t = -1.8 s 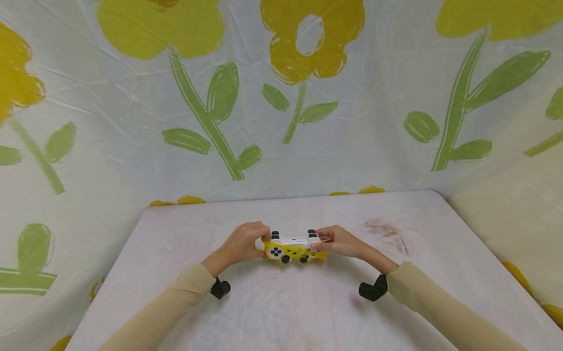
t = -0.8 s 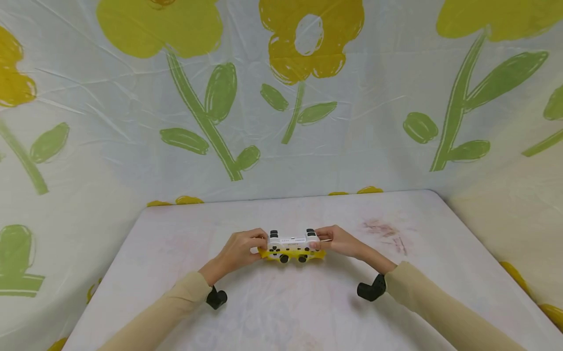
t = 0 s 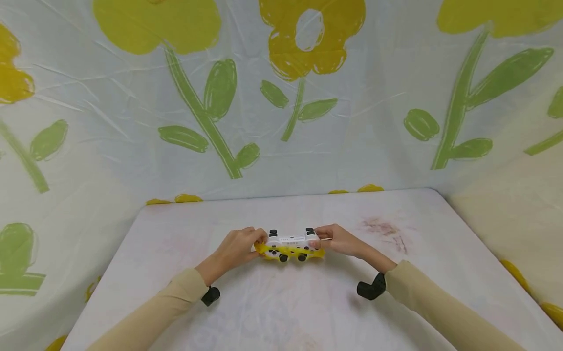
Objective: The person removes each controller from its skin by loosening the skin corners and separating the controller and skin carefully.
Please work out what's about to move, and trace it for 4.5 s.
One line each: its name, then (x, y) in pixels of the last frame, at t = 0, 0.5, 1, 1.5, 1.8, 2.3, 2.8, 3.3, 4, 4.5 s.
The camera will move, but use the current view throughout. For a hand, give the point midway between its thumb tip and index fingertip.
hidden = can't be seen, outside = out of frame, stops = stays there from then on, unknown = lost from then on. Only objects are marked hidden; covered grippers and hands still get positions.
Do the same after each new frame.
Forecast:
left hand: (274, 248) (270, 251) (268, 257) (271, 258) (271, 257) (274, 256) (277, 248) (279, 247) (284, 238) (283, 240)
right hand: (317, 241) (317, 240) (317, 239) (317, 240) (318, 241) (320, 241) (320, 238) (320, 238) (325, 237) (328, 242)

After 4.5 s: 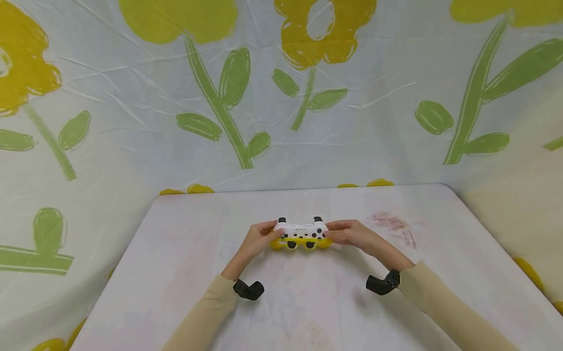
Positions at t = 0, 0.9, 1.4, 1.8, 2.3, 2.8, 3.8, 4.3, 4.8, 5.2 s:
right hand: (333, 230) (340, 241) (330, 251) (332, 246) (326, 234) (325, 233) (324, 232) (324, 235) (325, 235) (326, 242)

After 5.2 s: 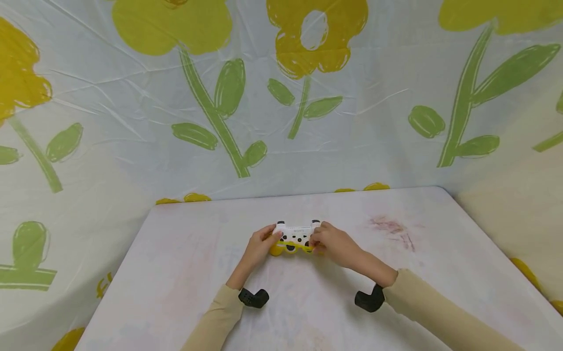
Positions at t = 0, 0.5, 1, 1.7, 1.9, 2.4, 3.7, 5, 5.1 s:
yellow silicone controller skin: (297, 247) (298, 249) (298, 248) (293, 247) (289, 247) (286, 247) (285, 245) (288, 250) (288, 250)
right hand: (323, 251) (323, 256) (323, 253) (308, 246) (302, 248) (305, 244) (300, 250) (299, 253) (299, 254)

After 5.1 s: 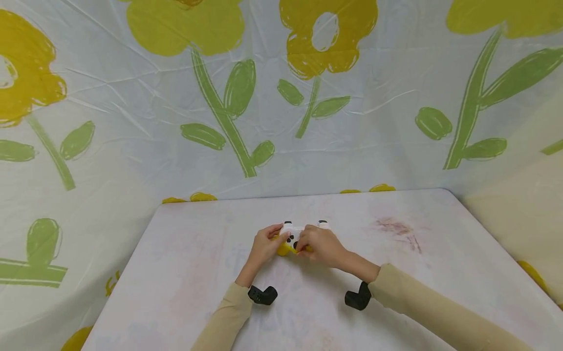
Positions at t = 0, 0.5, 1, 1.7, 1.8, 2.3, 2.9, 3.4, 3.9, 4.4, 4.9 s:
yellow silicone controller skin: (296, 251) (294, 251) (296, 249) (294, 248) (296, 249) (305, 249) (306, 250) (306, 251) (307, 252) stops
left hand: (296, 230) (296, 229) (296, 229) (296, 228) (295, 228) (295, 229) (292, 236) (291, 238) (290, 239) (291, 239) (289, 243)
right hand: (307, 255) (311, 258) (310, 252) (313, 248) (315, 246) (330, 249) (343, 229) (341, 240) (343, 243) (344, 242) (344, 248)

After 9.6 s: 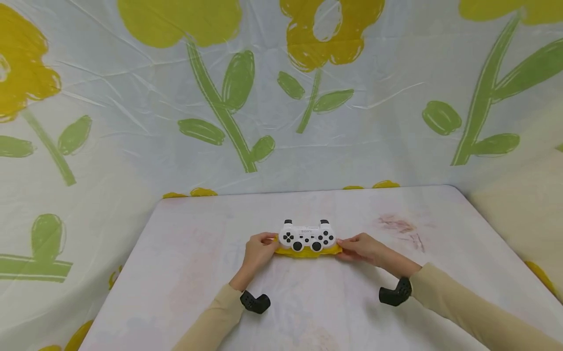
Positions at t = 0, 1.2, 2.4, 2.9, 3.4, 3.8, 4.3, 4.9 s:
white game controller: (307, 237) (306, 236) (306, 237) (306, 232) (306, 231) (306, 229) (305, 226) (302, 225)
yellow silicone controller skin: (307, 253) (306, 252) (305, 253) (306, 249) (306, 249) (305, 247) (305, 244) (303, 238)

